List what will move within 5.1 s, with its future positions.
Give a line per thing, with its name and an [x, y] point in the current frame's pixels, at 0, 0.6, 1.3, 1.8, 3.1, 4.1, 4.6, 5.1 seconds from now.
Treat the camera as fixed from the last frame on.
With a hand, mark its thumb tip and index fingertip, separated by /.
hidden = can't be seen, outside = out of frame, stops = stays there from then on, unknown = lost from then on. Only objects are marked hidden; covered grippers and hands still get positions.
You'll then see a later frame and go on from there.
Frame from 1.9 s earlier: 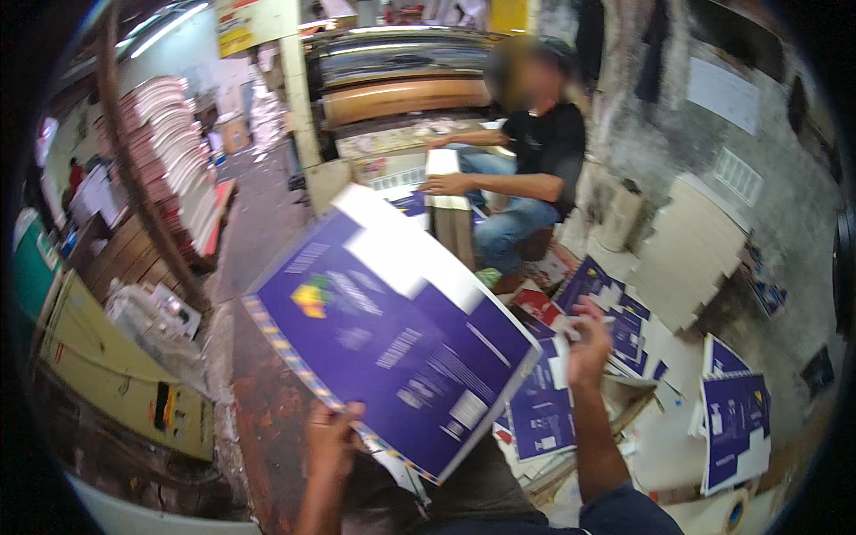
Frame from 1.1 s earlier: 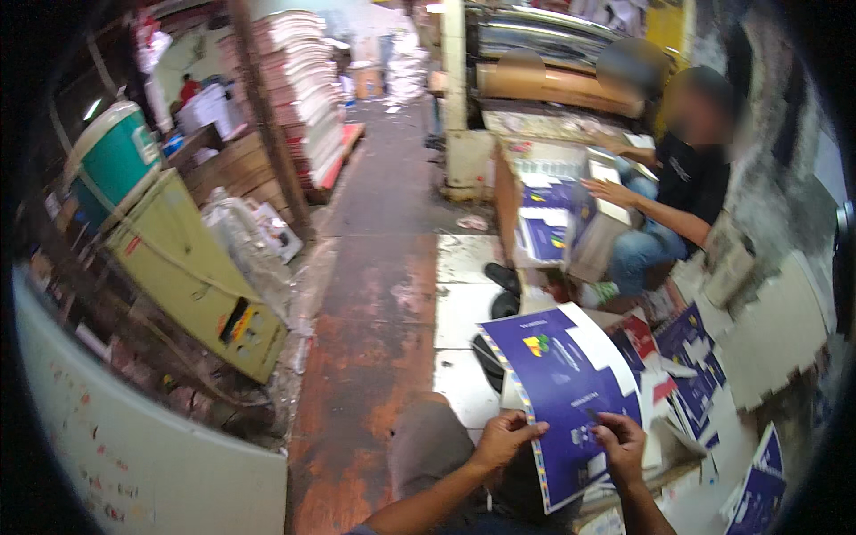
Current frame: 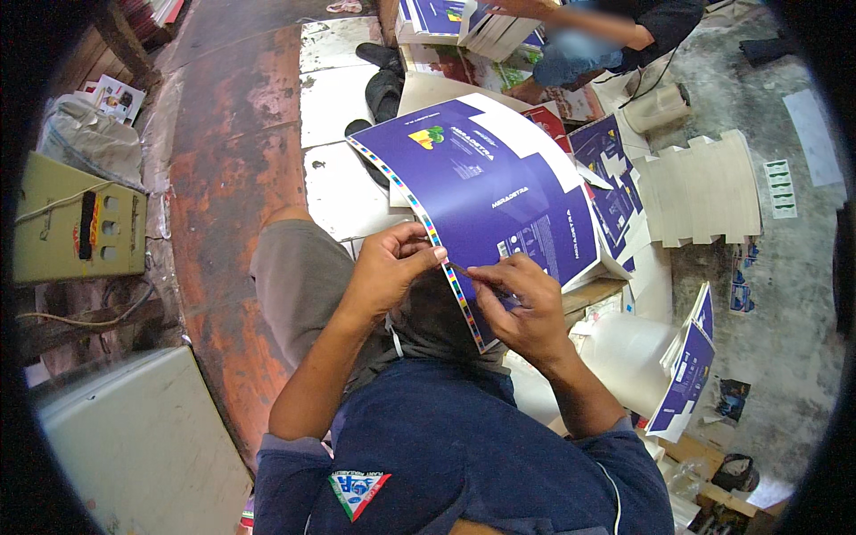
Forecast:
purple printed packaging sheet: [488, 201] [487, 205] [499, 191] [495, 194] [491, 212] [493, 212] [487, 205] [466, 204]
small thin cutter blade: [463, 270] [463, 276] [463, 286] hidden [523, 301] [524, 309] [530, 313] [540, 324]
left hand: [446, 250]/[444, 238] [445, 250]/[443, 242] [443, 258]/[442, 245] [452, 263]/[450, 250] [448, 243]/[445, 230] [453, 269]/[429, 225] [404, 205]/[391, 182] [303, 135]/[306, 127]
right hand: [486, 287]/[479, 269] [485, 289]/[478, 275] [475, 307]/[473, 288] [493, 343]/[497, 328] [532, 345]/[528, 310] [543, 339]/[531, 324] [544, 340]/[533, 327] [551, 345]/[538, 335]

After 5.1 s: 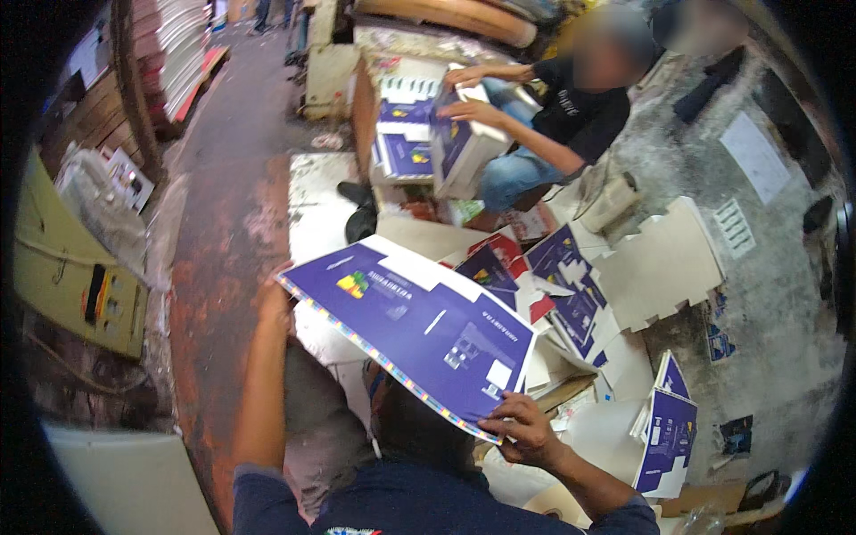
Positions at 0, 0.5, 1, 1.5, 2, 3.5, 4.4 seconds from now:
purple printed packaging sheet: [417, 328] [426, 331] [424, 327] [431, 311] [407, 330] [414, 308] [420, 311]
small thin cutter blade: [487, 417] [494, 426] [494, 430] [458, 397] [361, 247] [338, 315] [349, 335]
left hand: [291, 269]/[293, 262] [233, 211]/[228, 211] [320, 312]/[316, 303] [336, 287]/[340, 265] [330, 292]/[328, 276] [333, 303]/[330, 285] [333, 302]/[331, 286]
right hand: [501, 434]/[483, 425] [520, 434]/[503, 426] [510, 441]/[491, 433] [469, 429]/[455, 408] [380, 278]/[369, 256] [358, 325]/[351, 316] [361, 346]/[360, 335]

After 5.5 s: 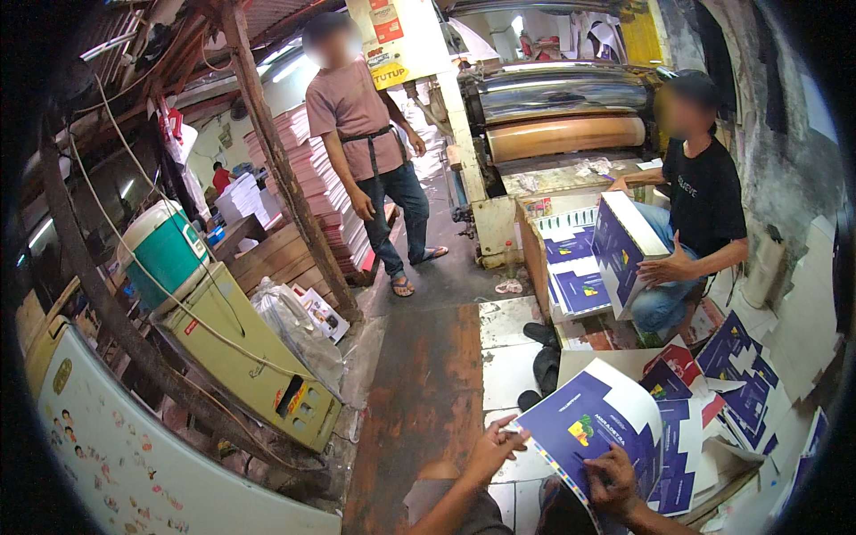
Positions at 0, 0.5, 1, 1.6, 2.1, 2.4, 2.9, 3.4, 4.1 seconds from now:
purple printed packaging sheet: [599, 435] [606, 441] [612, 440] [566, 435] [535, 445] [534, 444] [532, 446] [526, 443] [542, 445]
small thin cutter blade: [580, 457] [571, 467] [574, 465] [616, 432] [600, 412] [562, 316] [555, 328] hidden hidden
left hand: [527, 434]/[516, 420] [499, 428]/[496, 422] [467, 409]/[479, 412] [486, 440]/[485, 432] [455, 439]/[454, 426] [457, 440]/[456, 423] [451, 442]/[450, 422] [450, 440]/[448, 421] [463, 437]/[461, 418]
right hand: [590, 473]/[588, 467] [581, 480]/[578, 471] [581, 478]/[580, 470] [618, 453]/[615, 442] [612, 434]/[602, 426] [575, 336]/[567, 333] [570, 340]/[561, 337] [542, 283]/[533, 283] [607, 402]/[610, 404]

